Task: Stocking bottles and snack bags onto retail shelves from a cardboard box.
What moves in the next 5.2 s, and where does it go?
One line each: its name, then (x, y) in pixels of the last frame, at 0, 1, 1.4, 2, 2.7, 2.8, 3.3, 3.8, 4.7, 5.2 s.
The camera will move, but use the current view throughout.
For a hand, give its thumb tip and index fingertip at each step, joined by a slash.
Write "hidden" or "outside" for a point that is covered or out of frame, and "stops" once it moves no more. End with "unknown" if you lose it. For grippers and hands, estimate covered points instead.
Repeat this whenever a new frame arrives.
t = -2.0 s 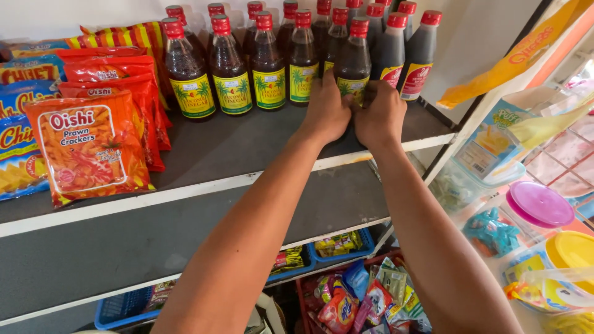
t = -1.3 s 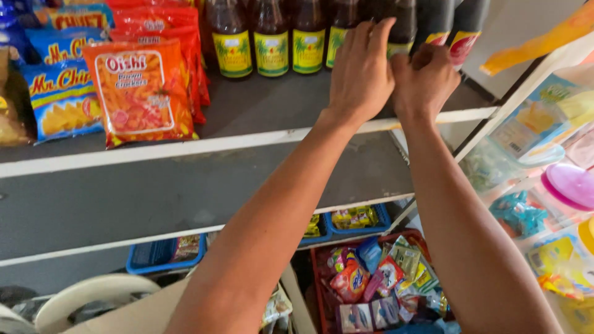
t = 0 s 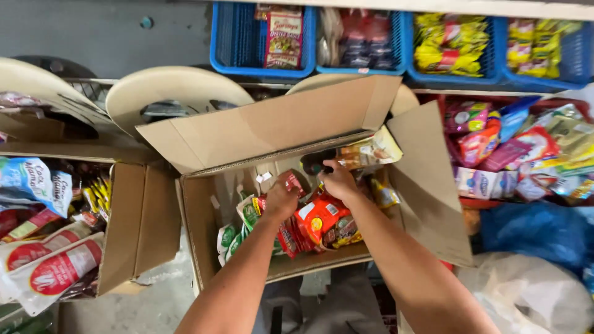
red-capped vinegar bottle with yellow label: (316, 163) (343, 196) (589, 217) hidden hidden hidden hidden hidden hidden hidden
left hand: (296, 188)/(289, 174) (352, 226)/(350, 187) outside/(586, 147) unknown
right hand: (320, 175)/(326, 165) (353, 171)/(353, 160) outside unknown

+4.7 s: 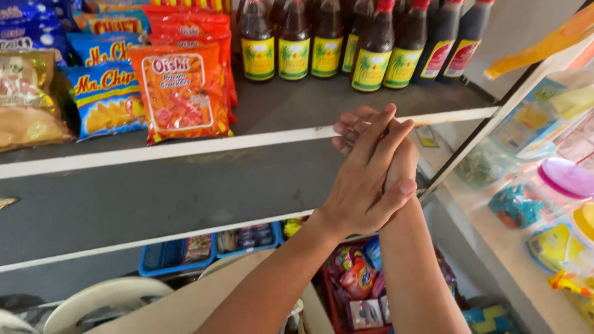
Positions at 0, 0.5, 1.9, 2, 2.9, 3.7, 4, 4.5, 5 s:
red-capped vinegar bottle with yellow label: hidden hidden (238, 309) (236, 309) (267, 147) (324, 62) (322, 57) (331, 50) (337, 47)
left hand: (412, 182)/(400, 125) (221, 277)/(223, 256) (235, 325)/(231, 296) (238, 331)/(235, 292) (220, 160)/(254, 137) (321, 69)/(316, 54) (322, 75)/(313, 56) (336, 76)/(320, 50) (338, 70)/(317, 48)
right hand: (395, 113)/(374, 112) (235, 262)/(218, 268) (239, 306)/(240, 297) (234, 299)/(234, 290) (258, 199)/(283, 126) (321, 87)/(337, 58) (337, 82)/(355, 61) (360, 72)/(387, 55) (360, 75)/(386, 69)

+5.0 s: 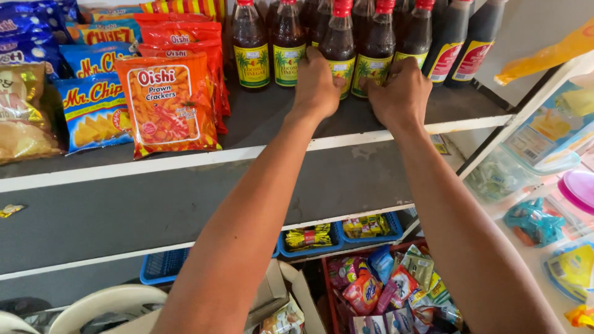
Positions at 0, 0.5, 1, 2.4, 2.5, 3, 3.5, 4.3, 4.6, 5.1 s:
red-capped vinegar bottle with yellow label: hidden hidden hidden (251, 302) (249, 298) (247, 302) (223, 316) (214, 235) (251, 154) (287, 69)
left hand: (339, 77)/(316, 54) (337, 65)/(309, 31) (306, 268)/(292, 215) (248, 316)/(243, 293) (248, 309)/(248, 286) (243, 318)/(242, 291) outside/(235, 300) (213, 231)/(228, 205) (223, 137)/(259, 134) (287, 86)/(283, 70)
right hand: (363, 82)/(393, 75) (375, 98)/(393, 89) (313, 179)/(260, 183) (255, 307)/(257, 292) (250, 312)/(255, 291) (254, 306)/(255, 296) (226, 312)/(229, 301) (217, 270)/(233, 209) (246, 209)/(264, 129) (285, 106)/(300, 60)

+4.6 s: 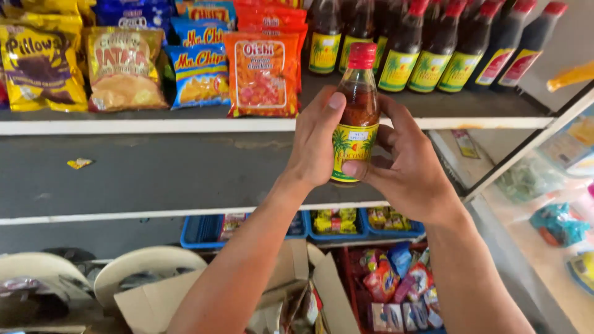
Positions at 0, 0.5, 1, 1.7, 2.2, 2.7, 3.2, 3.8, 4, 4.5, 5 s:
red-capped vinegar bottle with yellow label: (355, 117) (368, 53) (365, 60) (360, 52) (362, 50) (365, 50) (376, 37) hidden hidden hidden hidden
left hand: (338, 97)/(356, 103) (365, 69)/(361, 55) (364, 90)/(348, 57) (364, 82)/(344, 52) (368, 85)/(344, 53) (372, 87)/(347, 55) (391, 67)/(377, 35) (341, 259)/(344, 224) (287, 261)/(285, 240) (279, 311)/(274, 300) outside/(225, 332)
right hand: (345, 166)/(367, 97) (361, 88)/(381, 47) (363, 96)/(381, 79) (387, 81)/(403, 81) (382, 88)/(415, 70) (386, 85)/(417, 69) (415, 83)/(432, 70) (347, 207)/(311, 205) (318, 232)/(287, 243) (281, 294)/(277, 297) (313, 321)/(315, 311)

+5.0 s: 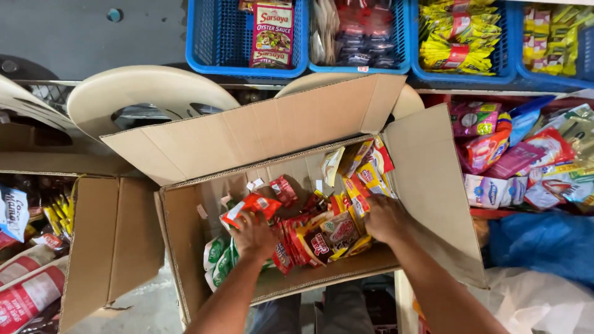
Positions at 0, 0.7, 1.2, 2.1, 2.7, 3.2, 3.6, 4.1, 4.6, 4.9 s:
orange snack packet: (251, 210) (271, 215) (269, 206) (281, 199) (256, 192) (232, 207) (236, 191) stops
strip of brown and yellow coffee sachets: (334, 234) (330, 225) (340, 229) (341, 197) (309, 193) (279, 205) (279, 195) stops
strip of red sachets: (290, 245) (290, 245) (290, 245) (290, 245) (290, 245) (290, 245) (290, 245) (287, 236) (253, 328) (253, 328)
strip of green and white sachets: (221, 260) (221, 260) (221, 260) (221, 260) (221, 260) (221, 260) (235, 243) (233, 250) stops
left hand: (275, 229)/(257, 210) (294, 261)/(287, 236) (313, 223)/(299, 206) (347, 218)/(338, 200) (300, 205)/(291, 192) (238, 223)/(230, 216) (243, 264)/(214, 254) (297, 235)/(267, 236) (252, 265)/(252, 263) (268, 258)/(266, 254)
right hand: (368, 213)/(370, 200) (334, 249)/(331, 242) (365, 189)/(393, 168) (377, 205)/(374, 198) (327, 191)/(325, 195) (329, 186)/(324, 189) (337, 229)/(334, 227) (315, 225)/(308, 228) (382, 233)/(383, 233) (325, 272)/(322, 268)

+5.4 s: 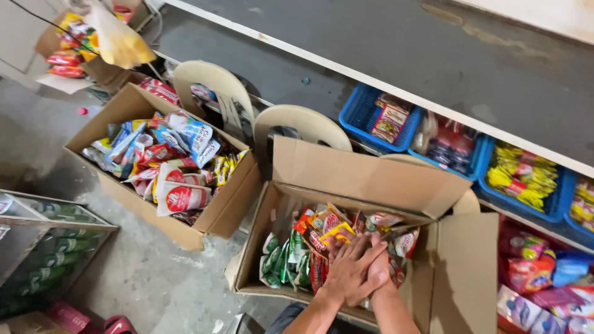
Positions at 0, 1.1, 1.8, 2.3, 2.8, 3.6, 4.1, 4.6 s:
strip of red sachets: (318, 271) (347, 258) (301, 223) (322, 237) (293, 251) stops
strip of green and white sachets: (283, 262) (283, 262) (283, 262) (290, 252) (296, 253) (271, 268) stops
small dark packet with white edges: hidden hidden (371, 260) (370, 268) (370, 274) (389, 266) (390, 258) (406, 252)
left hand: (386, 270)/(381, 240) (340, 261)/(329, 242) (280, 232)/(290, 237) (327, 253)/(325, 252) (323, 269)/(324, 258) (368, 270)/(362, 289) (376, 279)/(368, 298) (379, 264)/(379, 284)
right hand: (376, 232)/(341, 229) (352, 267)/(354, 271) (305, 229)/(323, 226) (344, 272)/(345, 270) (340, 275)/(343, 266) (390, 255)/(405, 265) (402, 238)/(398, 236) (408, 238)/(423, 233)

